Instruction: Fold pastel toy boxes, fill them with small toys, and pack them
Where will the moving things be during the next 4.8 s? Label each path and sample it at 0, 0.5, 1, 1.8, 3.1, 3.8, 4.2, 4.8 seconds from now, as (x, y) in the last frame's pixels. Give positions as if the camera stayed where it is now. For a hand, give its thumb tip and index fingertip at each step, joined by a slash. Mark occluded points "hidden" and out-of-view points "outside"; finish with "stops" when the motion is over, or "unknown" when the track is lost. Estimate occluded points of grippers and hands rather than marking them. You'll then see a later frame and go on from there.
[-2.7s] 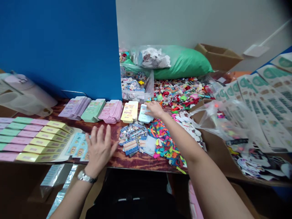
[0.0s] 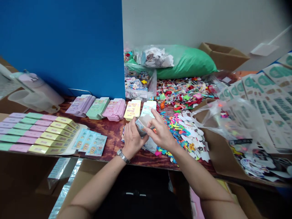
light blue toy box: (144, 125) (142, 131) (142, 135) (139, 135) (134, 141) (135, 136) (138, 138) (144, 137)
gray flat packet: (151, 145) (151, 145) hidden hidden hidden (152, 141) (146, 134) (147, 134)
left hand: (147, 131)/(135, 117) (145, 138)/(141, 125) (144, 140)/(136, 123) (141, 141)/(132, 124) (143, 148)/(126, 124) (138, 143)/(131, 126) (142, 144)/(137, 133) (147, 144)/(141, 130)
right hand: (145, 128)/(147, 129) (150, 131)/(146, 126) (145, 132)/(142, 131) (142, 138)/(137, 128) (145, 133)/(142, 128) (158, 135)/(155, 133) (157, 131)/(153, 128) (156, 137)/(152, 134)

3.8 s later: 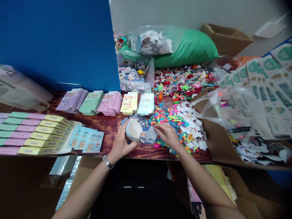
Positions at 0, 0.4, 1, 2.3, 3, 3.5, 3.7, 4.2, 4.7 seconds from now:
light blue toy box: (133, 131) (136, 133) (142, 132) (148, 127) stops
gray flat packet: (151, 134) (145, 128) (147, 128) hidden hidden hidden hidden hidden hidden
orange toy keychain: (161, 97) (161, 97) (161, 97) (161, 97) (161, 97) (169, 93) (165, 97) stops
left hand: (137, 138)/(128, 120) (141, 139)/(135, 128) (146, 138)/(139, 124) (148, 134)/(144, 118) stops
right hand: (157, 128)/(155, 126) (157, 125)/(152, 122) (155, 131)/(151, 128) (158, 125)/(159, 128) (165, 101)/(164, 99) (168, 96)/(168, 90) (162, 102)/(162, 101) (161, 102)/(162, 101) (161, 97)/(161, 97)

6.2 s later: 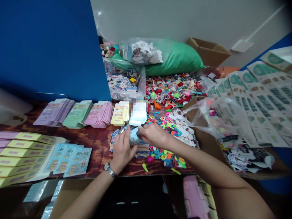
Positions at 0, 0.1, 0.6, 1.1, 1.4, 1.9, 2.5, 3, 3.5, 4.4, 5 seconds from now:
light blue toy box: (135, 136) (137, 136) (137, 139) (135, 145) (133, 147) (131, 146) (118, 153) (83, 155) (87, 163) stops
light blue toy box: (139, 114) (139, 114) (139, 114) (139, 114) (139, 114) (139, 114) (139, 114) (139, 114) (137, 114) (131, 139) (134, 141)
left hand: (135, 142)/(130, 127) (135, 143)/(131, 128) (139, 145)/(131, 129) (139, 149)/(133, 135) (137, 150)/(129, 133) (136, 150)/(122, 132) (120, 159)/(107, 140) (97, 157)/(86, 142) (123, 153)/(120, 138) (141, 145)/(123, 129) (135, 147)/(125, 133)
right hand: (143, 135)/(141, 133) (144, 135)/(143, 135) (140, 130)/(139, 131) (143, 139)/(138, 135) (140, 143)/(134, 141) (138, 145)/(131, 141) (128, 148)/(124, 135) (136, 117)/(136, 104) (135, 118)/(137, 108) (132, 138)/(135, 139) (137, 149)/(133, 144)

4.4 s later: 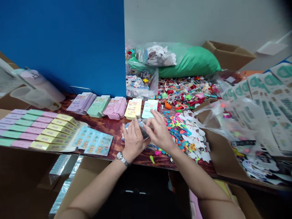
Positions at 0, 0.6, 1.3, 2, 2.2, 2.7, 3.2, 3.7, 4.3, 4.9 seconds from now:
light blue toy box: (143, 128) (145, 129) (142, 134) (146, 133) (131, 139) (132, 133) (141, 138) (145, 138) (149, 139) (153, 135)
small white card: hidden hidden hidden hidden hidden hidden hidden (189, 123) (174, 127) (169, 130)
left hand: (150, 135)/(137, 119) (146, 136)/(139, 121) (145, 139)/(136, 122) (147, 149)/(131, 124) (140, 146)/(131, 126) (138, 142)/(128, 126) (142, 142)/(138, 131) (145, 145)/(139, 129) (148, 145)/(144, 130) (150, 142)/(148, 128)
right hand: (144, 126)/(146, 128) (148, 135)/(144, 132) (146, 134)/(141, 130) (153, 128)/(153, 123) (146, 140)/(145, 131) (157, 135)/(155, 132) (149, 138)/(142, 133) (189, 123)/(189, 122) (174, 128)/(174, 123) (168, 129)/(172, 134)

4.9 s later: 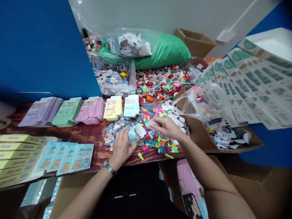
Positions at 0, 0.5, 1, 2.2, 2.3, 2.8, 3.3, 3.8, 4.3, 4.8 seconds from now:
light blue toy box: (136, 134) (137, 135) (135, 130) (136, 134) (135, 134) (132, 132) (125, 138) (120, 138) (120, 140) (122, 141)
orange toy keychain: (149, 97) (149, 97) (149, 97) (141, 97) (142, 95) (149, 86) (127, 130) (120, 130) (123, 134) (127, 138)
left hand: (135, 141)/(130, 128) (133, 142)/(132, 127) (137, 138)/(130, 123) (137, 142)/(130, 126) (137, 142)/(129, 127) (134, 139)/(126, 125) (133, 141)/(122, 129) (126, 143)/(117, 128) (129, 145)/(117, 129) (128, 145)/(120, 130)
right hand: (150, 125)/(155, 128) (142, 135)/(141, 136) (145, 113)/(142, 108) (144, 99)/(143, 99) (140, 104)/(141, 102) (151, 86)/(149, 85) (137, 130)/(132, 133) (127, 137)/(120, 136) (126, 150)/(124, 141) (128, 133)/(121, 132)

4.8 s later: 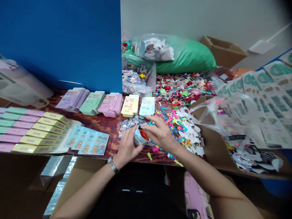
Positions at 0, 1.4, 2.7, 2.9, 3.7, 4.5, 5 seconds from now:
light blue toy box: (141, 136) (139, 138) (116, 143) (104, 142) (104, 145) stops
light blue toy box: (147, 106) (147, 106) (147, 106) (147, 106) (141, 123) (140, 131) (139, 134)
left hand: (142, 141)/(138, 125) (142, 143)/(135, 125) (121, 148)/(115, 130) (112, 145)/(108, 131) (148, 133)/(130, 114) (143, 139)/(139, 129) (141, 139)/(135, 122)
right hand: (146, 130)/(141, 127) (146, 136)/(140, 133) (142, 118)/(140, 108) (145, 110)/(146, 97) (144, 121)/(142, 115) (150, 132)/(147, 122) (143, 134)/(139, 132)

